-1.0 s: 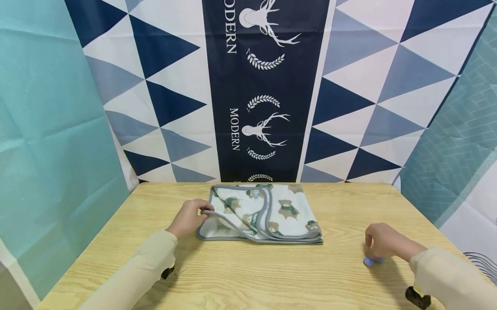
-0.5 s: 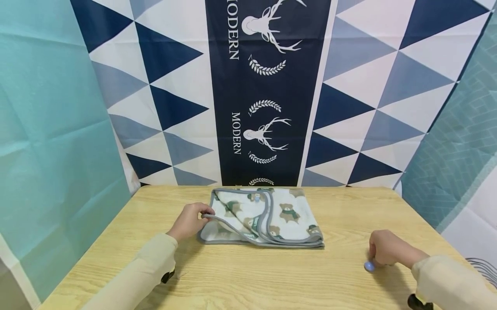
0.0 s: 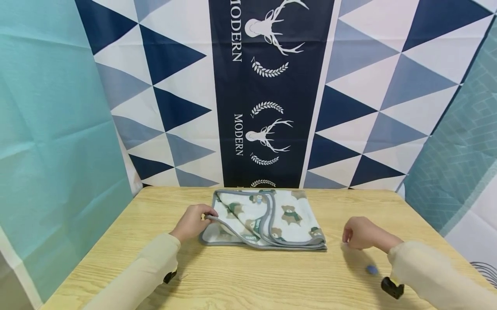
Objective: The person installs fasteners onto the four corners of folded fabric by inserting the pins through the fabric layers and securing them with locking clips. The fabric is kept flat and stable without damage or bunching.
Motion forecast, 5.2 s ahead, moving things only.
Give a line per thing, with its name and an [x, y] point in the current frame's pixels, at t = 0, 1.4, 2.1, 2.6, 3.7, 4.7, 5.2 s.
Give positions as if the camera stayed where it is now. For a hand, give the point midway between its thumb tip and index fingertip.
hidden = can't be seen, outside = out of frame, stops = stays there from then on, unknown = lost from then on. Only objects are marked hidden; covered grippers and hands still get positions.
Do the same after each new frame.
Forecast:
round blue fastener cap: hidden [269, 220] [244, 217] [236, 212] [231, 211] stops

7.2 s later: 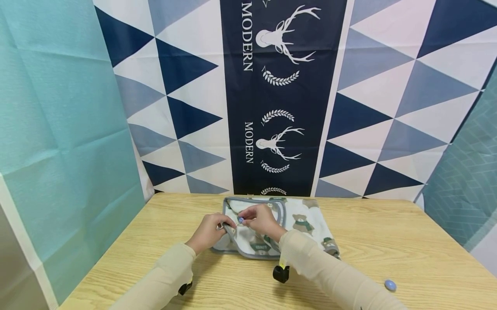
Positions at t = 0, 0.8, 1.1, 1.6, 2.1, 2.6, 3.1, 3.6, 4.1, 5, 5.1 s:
left hand: [241, 229] [241, 228] [240, 227] [241, 225] [240, 227] [241, 228] [240, 228] [241, 228] [239, 224] [217, 239] [211, 252]

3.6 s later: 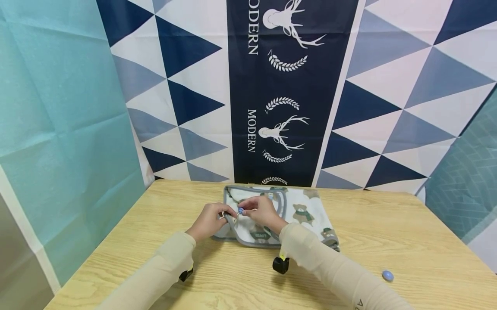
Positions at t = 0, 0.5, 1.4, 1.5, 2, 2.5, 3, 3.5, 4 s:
left hand: [242, 219] [240, 215] [218, 230] [212, 243] [202, 271] [205, 271] [212, 257] [219, 247] [218, 242]
right hand: [248, 210] [245, 209] [248, 207] [252, 202] [274, 190] [283, 194] [251, 213] [238, 237] [236, 232]

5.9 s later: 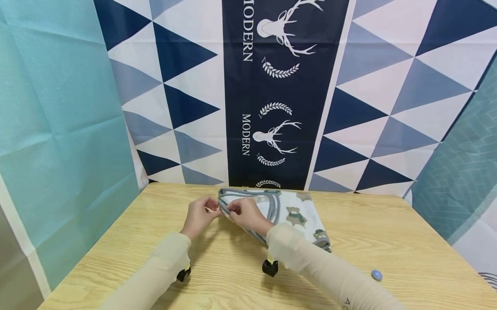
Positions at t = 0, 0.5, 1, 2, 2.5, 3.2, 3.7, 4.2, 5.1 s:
round blue fastener cap: [377, 275] hidden hidden [372, 273] [362, 276] [346, 267] [293, 254] [250, 220] [227, 209]
left hand: [230, 209] [228, 219] [224, 222] [223, 224] [224, 224] [225, 225] [225, 223] [226, 220] [227, 216]
right hand: [236, 213] [251, 214] [315, 225] [382, 275] [373, 278] [353, 268] [301, 255] [256, 222] [235, 208]

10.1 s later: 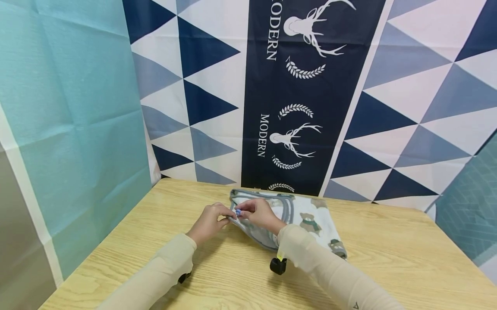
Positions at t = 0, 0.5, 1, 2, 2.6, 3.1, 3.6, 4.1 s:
round blue fastener cap: [238, 212] [235, 216] [233, 228] stops
left hand: [243, 220] [241, 222] [237, 230] [268, 201] [286, 198] [290, 205] [280, 199] [262, 210]
right hand: [246, 212] [254, 210] [325, 218] [331, 238] stops

